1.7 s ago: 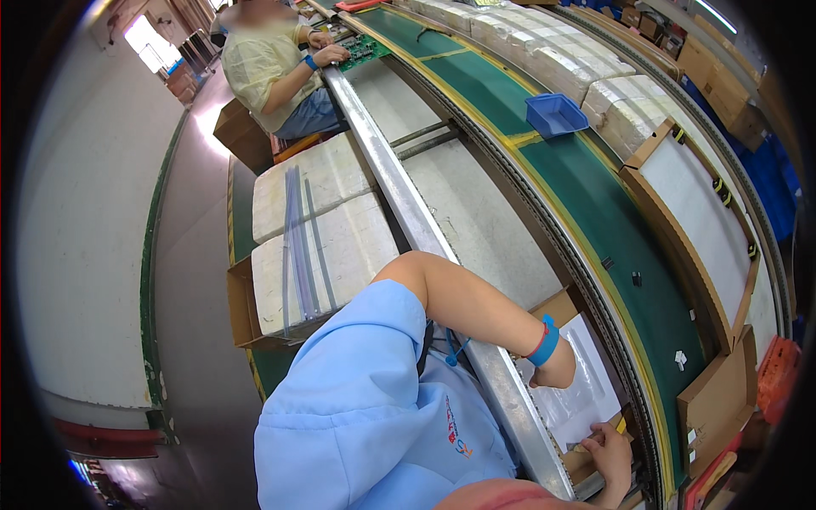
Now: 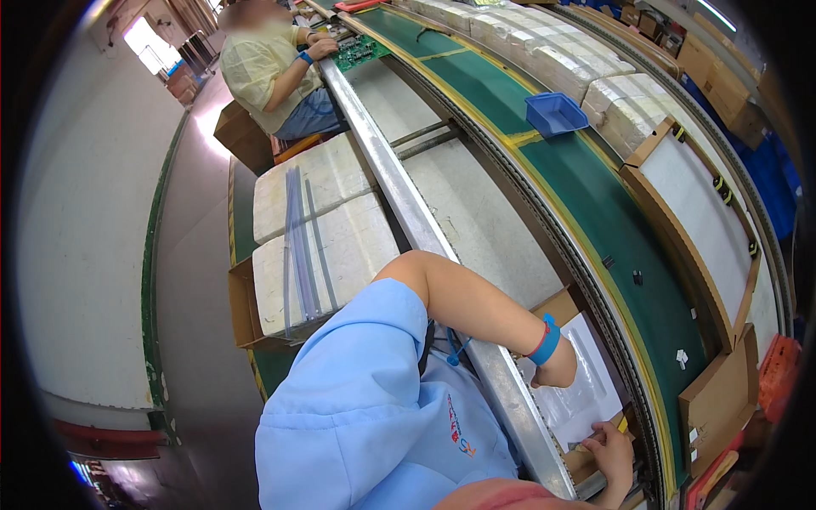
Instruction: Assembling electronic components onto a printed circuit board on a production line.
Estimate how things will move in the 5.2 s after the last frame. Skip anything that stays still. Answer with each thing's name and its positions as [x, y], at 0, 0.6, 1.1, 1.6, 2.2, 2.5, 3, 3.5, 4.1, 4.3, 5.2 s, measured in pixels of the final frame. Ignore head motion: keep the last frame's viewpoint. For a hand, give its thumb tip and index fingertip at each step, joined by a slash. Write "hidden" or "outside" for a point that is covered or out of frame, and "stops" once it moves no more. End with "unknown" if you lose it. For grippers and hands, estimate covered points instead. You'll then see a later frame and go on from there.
green circuit board: [357, 50] [357, 50] [357, 50] [357, 50] [357, 50] [357, 50] [357, 50] [357, 50] [357, 50] [436, 132] [549, 287]
left hand: [530, 380]/[539, 374] [531, 377]/[540, 373] [530, 385]/[541, 375] [530, 377]/[539, 373] [531, 384]/[541, 375] [529, 386]/[539, 378] [524, 387]/[533, 373] [551, 381]/[562, 370] [350, 76]/[341, 74] [354, 89]/[348, 86] [447, 181]/[434, 199]
right hand: [585, 446]/[597, 430] [585, 448]/[597, 429] [586, 446]/[597, 430] [585, 448]/[597, 432] [586, 444]/[598, 429] [584, 447]/[596, 433] [583, 444]/[592, 432] [585, 440]/[593, 429] [607, 439]/[619, 423] [644, 405]/[652, 392] [663, 364]/[666, 362]

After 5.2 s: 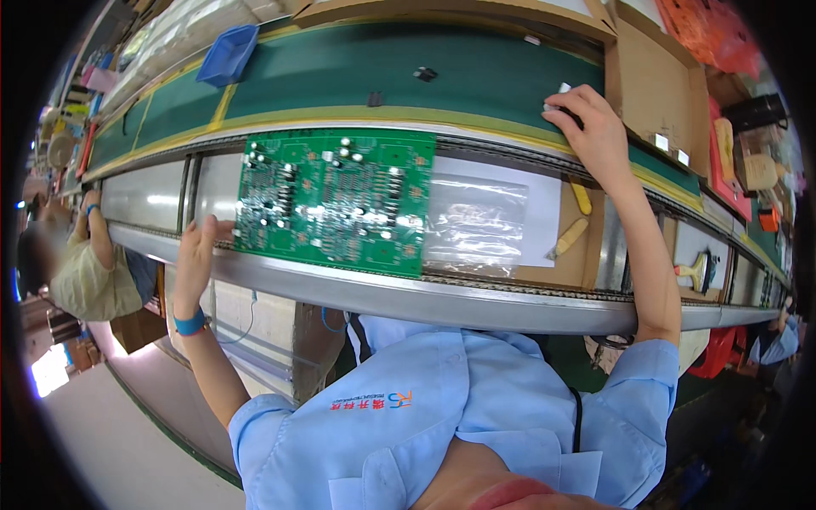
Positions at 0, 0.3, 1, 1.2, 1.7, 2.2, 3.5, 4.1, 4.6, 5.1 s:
green circuit board: [331, 200] [439, 213] stops
white plastic connector: [551, 107] [573, 126] [547, 198] stops
white plastic connector: hidden hidden [566, 90] [541, 98] [430, 142] [428, 178] stops
white plastic connector: hidden hidden [576, 92] [576, 92] [576, 92] hidden [541, 252] [533, 258] stops
white plastic connector: [532, 40] [532, 40] hidden hidden hidden hidden hidden hidden [416, 247] [419, 243]
left hand: [207, 216]/[226, 227] [311, 189]/[305, 187] [564, 87]/[560, 78] [556, 86]/[552, 75] [429, 151]/[425, 127] [420, 184]/[420, 166] [533, 58]/[534, 56] [430, 146]/[428, 109] [404, 255]/[412, 234] [406, 247]/[419, 230]
right hand: [555, 112]/[558, 106] [572, 128]/[570, 119] [548, 205]/[546, 176] [548, 203]/[543, 176] [553, 173]/[538, 149] [582, 113]/[575, 96] [540, 261]/[536, 247] [534, 258]/[539, 235] [553, 213]/[557, 191] [557, 209]/[560, 185]

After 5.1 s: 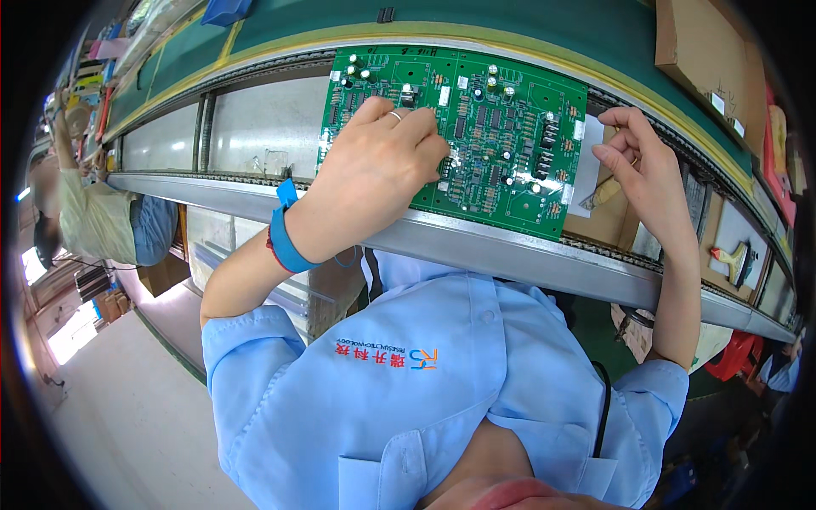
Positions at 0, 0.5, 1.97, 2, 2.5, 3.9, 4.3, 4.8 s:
small black component: hidden hidden [491, 98] [490, 99] [494, 104] [555, 119] stops
small black component: hidden hidden hidden hidden hidden [378, 26] [344, 66] hidden
silver heatsink with transistor: [717, 102] [717, 102] [702, 49] [701, 46] [690, 38] [552, 76] [531, 67] [521, 64]
left hand: [423, 172]/[438, 153] outside [490, 89]/[487, 85] [489, 90]/[486, 87] [484, 90]/[481, 83] [369, 33]/[364, 29] [343, 69]/[338, 64] [352, 78]/[350, 76]
right hand: [599, 150]/[604, 124] [630, 145]/[636, 122] [703, 60]/[702, 40] [702, 59]/[700, 40] [689, 54]/[685, 24] [655, 61]/[639, 17] [542, 73]/[531, 52] [539, 75]/[526, 51]

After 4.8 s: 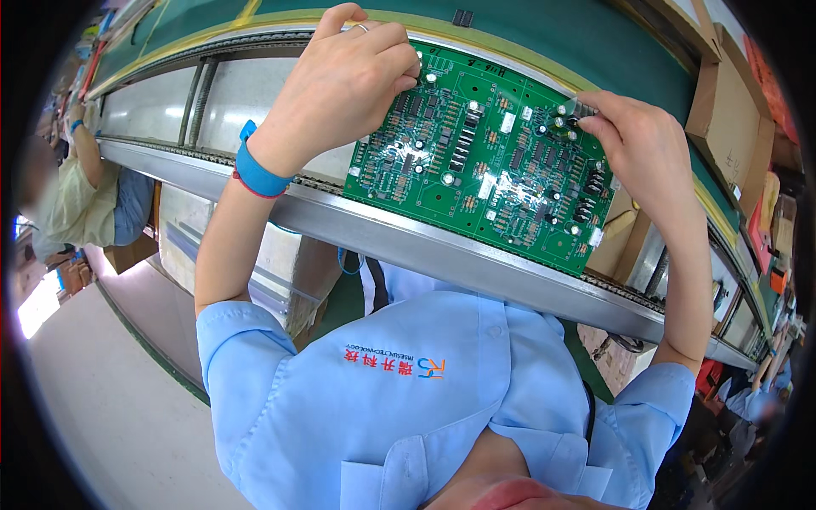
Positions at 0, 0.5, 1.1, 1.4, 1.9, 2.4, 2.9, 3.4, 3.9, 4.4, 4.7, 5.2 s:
green circuit board: [487, 156] [493, 160] [553, 187] [569, 196] stops
silver heatsink with transistor: [581, 108] [653, 165] stops
silver heatsink with transistor: hidden [732, 191] [727, 169] [715, 119] [609, 91] [596, 79] [587, 115] [571, 105] [550, 98] [563, 94] [554, 98] [554, 98]
left hand: [405, 77]/[406, 74] [370, 59]/[370, 55] [467, 108]/[440, 102] [509, 81]/[475, 73] [606, 100]/[605, 133] [586, 99]/[576, 112] [562, 140]/[560, 106] [462, 14]/[451, 5] [470, 21]/[454, 16] [470, 15]/[460, 5] [468, 21]/[458, 12] outside
right hand: [590, 121]/[584, 94] [747, 182]/[752, 176] [726, 165]/[741, 145] [703, 135]/[739, 88] [751, 138]/[670, 32] [664, 88]/[657, 69] [605, 126]/[587, 89] [583, 114]/[580, 90] [563, 111]/[562, 88] [562, 104]/[567, 78] unknown

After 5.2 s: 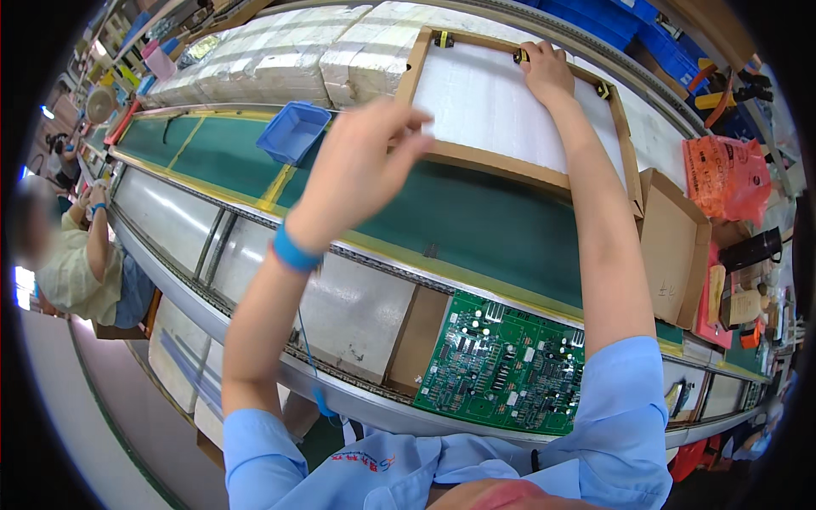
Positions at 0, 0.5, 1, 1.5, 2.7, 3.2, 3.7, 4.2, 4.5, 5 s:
black and yellow transformer: [442, 40] hidden hidden hidden [514, 333] [513, 332] [514, 336] stops
black and yellow transformer: [522, 56] [553, 126] [581, 230] [591, 355] stops
black and yellow transformer: hidden hidden hidden hidden hidden [590, 413] [558, 427] [564, 422] stops
left hand: [428, 141]/[428, 125] [437, 44]/[440, 36] [439, 34]/[435, 25] [434, 61]/[436, 40] [496, 335]/[513, 320] [494, 333]/[512, 318] [499, 334]/[517, 319] [492, 308]/[508, 289] [457, 285]/[466, 265] [461, 262]/[458, 249]
right hand: [524, 64]/[523, 46] [521, 62]/[529, 51] [580, 71]/[582, 75] [588, 370]/[596, 346] [599, 358]/[599, 345] [579, 424]/[582, 410] [552, 435]/[557, 415] [572, 425]/[584, 403] [643, 214]/[650, 182] [595, 90]/[596, 78]

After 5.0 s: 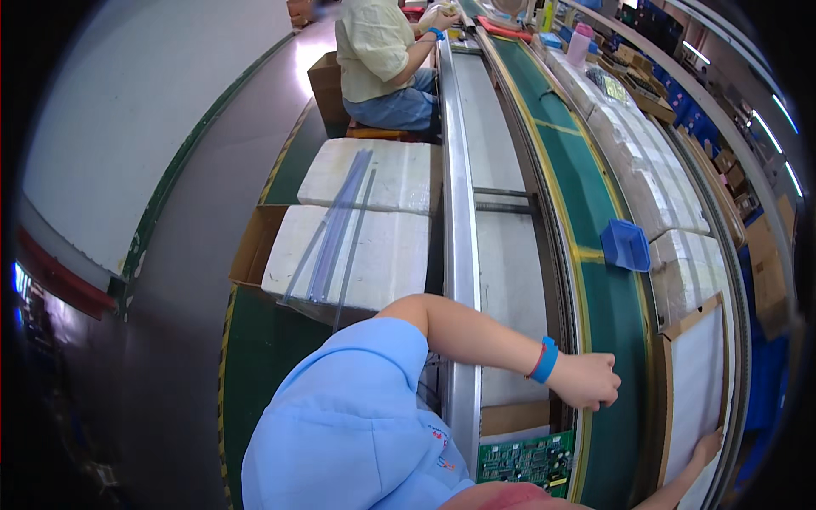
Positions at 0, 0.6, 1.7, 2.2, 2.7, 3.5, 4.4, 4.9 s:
black and yellow transformer: hidden [723, 438] [493, 499] [498, 492] stops
black IC chip: hidden hidden hidden hidden [604, 402] [587, 505] outside outside
black IC chip: hidden hidden hidden hidden [605, 408] [586, 509] outside outside
left hand: [591, 412]/[598, 405] [587, 411]/[593, 404] [601, 406]/[603, 400] [606, 403]/[609, 397] [615, 357]/[613, 349] [603, 358]/[609, 351] [598, 352]/[605, 346] [597, 348]/[606, 339]
right hand: [715, 430]/[724, 425] [725, 441]/[732, 438] [479, 505]/[503, 502] [485, 498]/[506, 496] [600, 410]/[615, 401] outside/[599, 505] outside/[596, 504] outside

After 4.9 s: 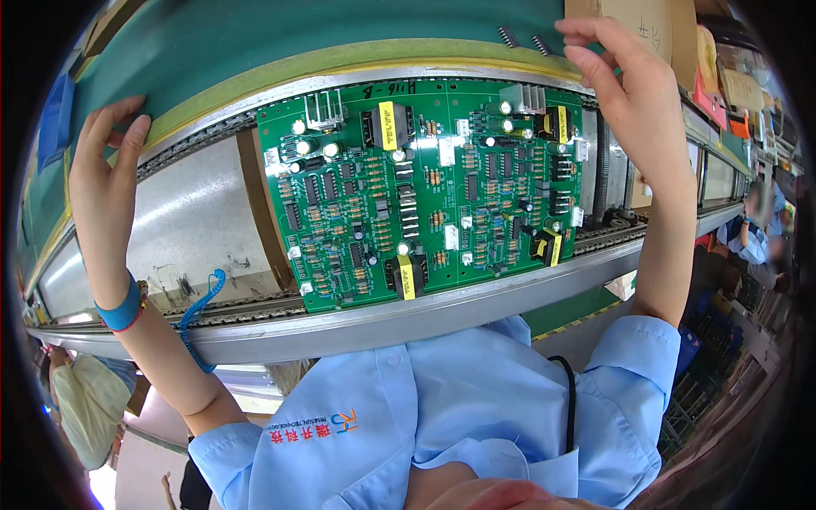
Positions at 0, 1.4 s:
left hand: [140, 121]/[133, 103] [284, 219]/[272, 216]
right hand: [576, 52]/[562, 23] [541, 201]/[554, 198]

